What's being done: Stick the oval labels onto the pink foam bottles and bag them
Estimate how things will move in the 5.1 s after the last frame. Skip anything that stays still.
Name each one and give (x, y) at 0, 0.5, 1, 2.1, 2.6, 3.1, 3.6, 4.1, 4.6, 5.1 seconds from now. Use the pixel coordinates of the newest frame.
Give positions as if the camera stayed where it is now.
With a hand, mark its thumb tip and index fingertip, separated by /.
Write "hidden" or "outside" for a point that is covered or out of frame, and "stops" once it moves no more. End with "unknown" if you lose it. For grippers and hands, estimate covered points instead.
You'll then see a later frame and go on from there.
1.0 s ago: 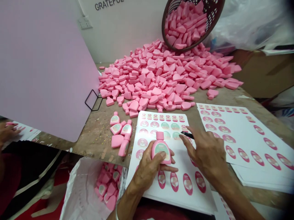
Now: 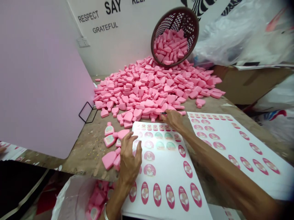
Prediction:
pink foam bottle: hidden (165, 151) (168, 147) (167, 147) (166, 146) (165, 147) (163, 148) (164, 148) (124, 149) (100, 147)
small black blade tool: (164, 114) (187, 135) (182, 143) (183, 144) (182, 146) (184, 148) (181, 149) (186, 137) (162, 119) (148, 117)
green oval label: hidden hidden hidden hidden (173, 145) (167, 149) (164, 150) (164, 150) (125, 151) (99, 146)
left hand: (138, 141)/(138, 136) (170, 147)/(171, 150) (170, 141)/(170, 144) (169, 142)/(168, 144) (168, 141)/(168, 143) (155, 137)/(168, 141) (153, 139)/(167, 140) (171, 151)/(170, 147) (126, 146)/(124, 145) (131, 134)/(131, 129)
right hand: (164, 115)/(166, 114) (180, 136)/(176, 136) (180, 142)/(180, 143) (179, 142)/(180, 143) (176, 145)/(181, 145) (173, 145)/(170, 143) (171, 147)/(169, 145) (176, 141)/(178, 134) (156, 120)/(160, 121) (148, 118)/(152, 118)

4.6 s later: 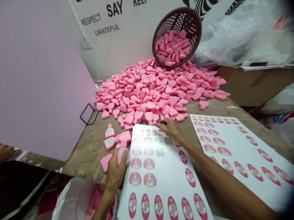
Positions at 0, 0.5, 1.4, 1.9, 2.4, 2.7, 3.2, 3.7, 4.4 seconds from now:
pink foam bottle: (123, 155) (99, 150) stops
pink foam bottle: hidden (127, 141) (151, 153) (151, 153) (151, 153) (151, 153) (152, 153) (148, 157) (107, 150)
small black blade tool: (163, 123) (148, 120) (170, 147) (169, 148) (173, 147) (169, 150) (168, 150) (167, 137) (175, 137)
green oval label: (124, 156) (98, 150) stops
green oval label: (160, 152) (160, 152) hidden hidden (159, 152) (153, 156) (152, 155) (149, 159) (107, 150)
left hand: (125, 151)/(124, 149) (130, 138)/(130, 134) (157, 148)/(156, 149) (157, 148)/(156, 148) (144, 143)/(155, 147) (141, 142)/(156, 145) (144, 142)/(156, 145) (155, 158)/(155, 153) (166, 150)/(166, 146)
right hand: (156, 124)/(161, 125) (149, 121)/(153, 121) (167, 146)/(168, 147) (164, 148)/(167, 149) (165, 146)/(164, 145) (158, 149)/(156, 147) (157, 148)/(156, 147) (157, 142)/(160, 132) (171, 143)/(167, 140)

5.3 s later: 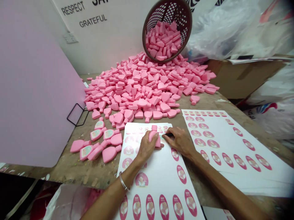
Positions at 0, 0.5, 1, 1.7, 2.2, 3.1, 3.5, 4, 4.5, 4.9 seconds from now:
pink foam bottle: (154, 137) (154, 138) (154, 139) (150, 141) (150, 141) (126, 152) (111, 162) (91, 174) stops
small black blade tool: (169, 135) (168, 136) (171, 137) (166, 140) (166, 139) (172, 120) (161, 113) (162, 131) (159, 135) (160, 135)
green oval label: hidden (161, 136) (156, 139) (151, 142) (151, 142) (126, 154) (110, 163) (90, 174) stops
left hand: (160, 132)/(158, 134) (159, 132)/(157, 134) (146, 129)/(159, 135) (144, 131)/(156, 134) (158, 143)/(157, 136) (123, 146)/(126, 150) (108, 143)/(108, 140) (151, 140)/(150, 142) (148, 137)/(146, 137) (147, 137)/(146, 137)
right hand: (165, 135)/(167, 136) (163, 136)/(167, 137) (161, 136)/(160, 133) (157, 139)/(155, 137) (160, 139)/(156, 135) (163, 122)/(165, 116) (161, 116)/(162, 115) (158, 135)/(153, 130) (157, 135)/(157, 137) (156, 134)/(157, 135)

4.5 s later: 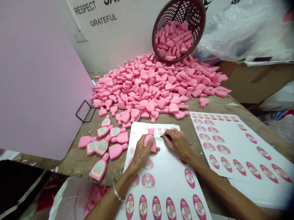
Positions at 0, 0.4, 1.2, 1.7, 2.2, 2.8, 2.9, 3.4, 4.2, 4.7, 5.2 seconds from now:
pink foam bottle: (150, 141) (150, 142) (151, 142) (150, 142) (153, 145) (112, 149) (103, 147) (97, 157) stops
pink foam bottle: hidden hidden hidden hidden hidden hidden hidden (153, 145) (153, 154) (146, 155) (155, 147)
small black blade tool: (166, 136) (168, 136) (168, 141) (165, 141) (165, 133) (170, 119) (160, 118) (167, 133) (192, 149) (264, 129) (184, 139)
white sheet of oval labels: (161, 168) (161, 168) (161, 168) (161, 168) (161, 168) (161, 168) (161, 168) (161, 168) (161, 168) (241, 149) (234, 153)
green oval label: (158, 139) (158, 139) (152, 144) (151, 145) (153, 147) (111, 149) (109, 150) (96, 157) stops
left hand: (156, 137)/(154, 137) (155, 137)/(154, 137) (141, 133)/(155, 137) (144, 135)/(154, 135) (157, 148)/(158, 139) (114, 143)/(114, 142) (108, 144)/(105, 142) (149, 145)/(149, 138) (156, 149)/(157, 151) (152, 149)/(152, 151) (159, 141)/(160, 144)
right hand: (164, 136)/(164, 138) (163, 135)/(164, 136) (157, 140)/(154, 139) (156, 140)/(154, 138) (154, 136)/(157, 123) (162, 120)/(166, 122) (154, 118)/(160, 121) (164, 141)/(160, 136) (184, 148)/(185, 149) (253, 127)/(256, 131) (181, 139)/(181, 141)

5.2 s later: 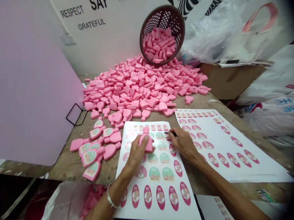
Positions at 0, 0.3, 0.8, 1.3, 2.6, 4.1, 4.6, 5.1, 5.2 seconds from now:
pink foam bottle: (146, 141) (152, 135) (152, 135) (152, 135) (150, 137) (112, 144) (113, 138) stops
pink foam bottle: hidden hidden hidden hidden hidden (167, 112) (165, 110) (141, 141) (142, 140)
small black blade tool: (171, 133) (169, 133) (169, 134) (168, 133) (163, 135) (175, 117) (168, 105) (159, 133) (158, 132)
green oval label: (160, 136) (160, 136) (160, 136) (160, 135) (147, 138) (111, 142) hidden hidden hidden
left hand: (149, 135)/(150, 138) (156, 129)/(155, 132) (155, 129)/(156, 131) (155, 128)/(155, 131) (139, 128)/(155, 131) (112, 137)/(113, 137) (130, 132)/(131, 131) (146, 134)/(145, 136) (147, 134)/(146, 136)
right hand: (169, 133)/(169, 135) (167, 132)/(166, 133) (166, 133)/(166, 135) (163, 133)/(167, 134) (155, 135)/(154, 133) (168, 117)/(170, 115) (159, 106)/(162, 112) (158, 132)/(159, 133) (158, 132)/(158, 134)

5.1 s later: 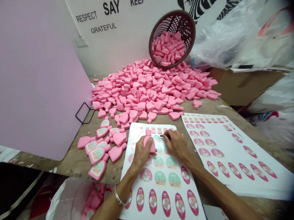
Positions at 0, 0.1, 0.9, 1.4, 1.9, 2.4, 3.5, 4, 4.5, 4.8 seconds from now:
pink foam bottle: (149, 142) (149, 142) (148, 141) (149, 142) (148, 142) (148, 141) (105, 131) (107, 136) stops
pink foam bottle: (175, 116) (175, 116) (175, 116) (175, 116) (175, 116) (175, 116) (175, 116) (159, 138) (161, 149) (162, 150)
small black blade tool: (165, 136) (165, 135) (170, 135) (167, 141) (164, 141) (165, 140) (185, 113) (166, 131) (180, 146) (181, 148)
green oval label: (157, 139) (157, 139) (158, 137) (150, 144) (149, 144) (149, 143) (103, 130) (106, 134) stops
left hand: (154, 136)/(152, 139) (155, 136)/(153, 138) (150, 134)/(151, 138) (141, 132)/(155, 136) (139, 132)/(154, 134) (155, 143)/(154, 138) (109, 131)/(107, 130) (154, 138)/(154, 134) (167, 144)/(166, 147) (167, 144)/(167, 147)
right hand: (165, 135)/(166, 136) (164, 135)/(165, 137) (162, 133)/(167, 136) (156, 140)/(155, 140) (156, 140)/(154, 140) (157, 140)/(156, 138) (183, 116)/(182, 111) (169, 128)/(162, 127) (176, 146)/(177, 147) (177, 147)/(178, 149)

